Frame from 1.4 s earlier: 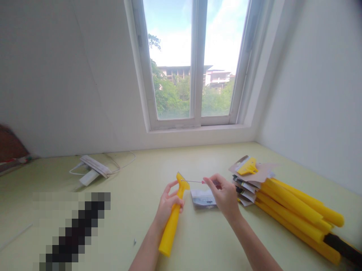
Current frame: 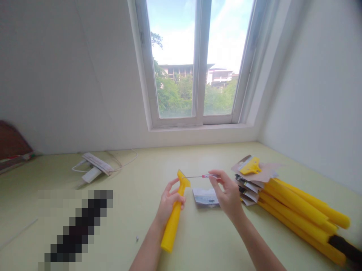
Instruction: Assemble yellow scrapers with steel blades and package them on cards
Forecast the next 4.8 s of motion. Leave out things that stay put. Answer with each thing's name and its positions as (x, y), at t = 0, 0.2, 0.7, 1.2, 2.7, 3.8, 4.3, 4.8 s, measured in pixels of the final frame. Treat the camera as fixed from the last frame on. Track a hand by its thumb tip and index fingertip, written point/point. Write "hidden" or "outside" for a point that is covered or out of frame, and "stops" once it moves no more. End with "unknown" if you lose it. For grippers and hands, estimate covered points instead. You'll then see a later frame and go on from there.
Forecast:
right hand: (211, 178)/(209, 174) (210, 180)/(208, 174) (210, 180)/(209, 185) (208, 180)/(207, 181) (209, 179)/(214, 188) (207, 180)/(209, 187) (207, 179)/(207, 182) (207, 179)/(206, 184)

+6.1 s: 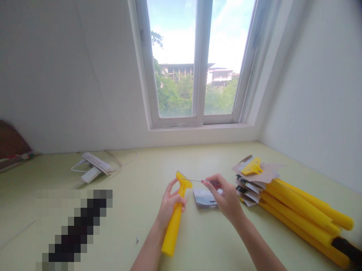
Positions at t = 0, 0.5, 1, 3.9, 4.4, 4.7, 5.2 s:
small metal screw: (137, 241) (137, 241) (137, 241) hidden hidden (133, 223) (196, 178)
right hand: (207, 181)/(207, 183) (207, 182)/(207, 183) (209, 180)/(208, 181) (135, 240)/(131, 240) unknown

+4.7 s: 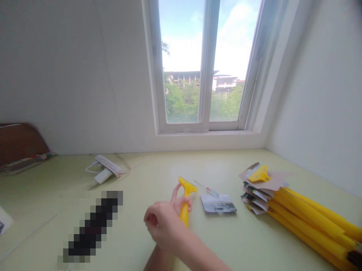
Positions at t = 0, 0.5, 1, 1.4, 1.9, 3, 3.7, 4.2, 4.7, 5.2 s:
small metal screw: (146, 221) (203, 183) (195, 187) hidden hidden hidden (192, 202) (196, 194) (200, 187) (201, 189)
right hand: (152, 219)/(142, 224) (205, 184)/(202, 184) (199, 190)/(193, 191) (202, 207)/(197, 204) (202, 207)/(194, 207) unknown

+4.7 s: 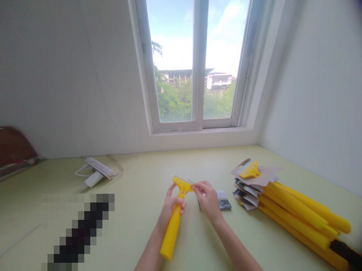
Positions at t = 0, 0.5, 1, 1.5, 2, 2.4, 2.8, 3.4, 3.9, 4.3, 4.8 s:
small screwdriver: (191, 181) (195, 181) (199, 182) (203, 182) (202, 185) stops
left hand: (182, 199)/(176, 182) (183, 201)/(177, 183) (183, 200)/(176, 182) (177, 194)/(169, 181) (177, 195)/(168, 181) (178, 195)/(169, 181) (180, 198)/(172, 181) stops
right hand: (194, 186)/(191, 187) (194, 188)/(193, 189) (200, 184)/(198, 184) (208, 184)/(205, 186) (208, 186)/(204, 188) (207, 186)/(204, 188) (208, 185)/(204, 186) (205, 185)/(206, 187) (206, 183)/(208, 186) stops

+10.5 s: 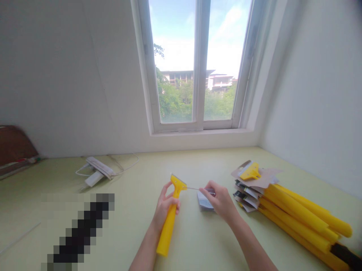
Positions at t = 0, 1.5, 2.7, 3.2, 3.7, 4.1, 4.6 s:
yellow scraper with steel blade: (171, 215) (185, 198) (191, 196) (219, 188) (231, 183) (227, 183) (207, 190)
small screwdriver: (202, 190) hidden (184, 197) (184, 197) hidden hidden hidden
printed packaging card: (206, 201) (206, 201) (206, 201) (197, 190) (190, 181) (190, 195) (193, 204)
left hand: (179, 199)/(174, 182) (179, 193)/(179, 184) (117, 234)/(115, 214) (211, 203)/(218, 193) (181, 187)/(182, 176) (180, 201)/(185, 185) (179, 194)/(178, 178)
right hand: (202, 188)/(205, 194) (179, 203)/(182, 200) (190, 203)/(192, 187) (214, 186)/(212, 182) (231, 183)/(223, 180) (222, 182)/(219, 179) (201, 190)/(200, 192)

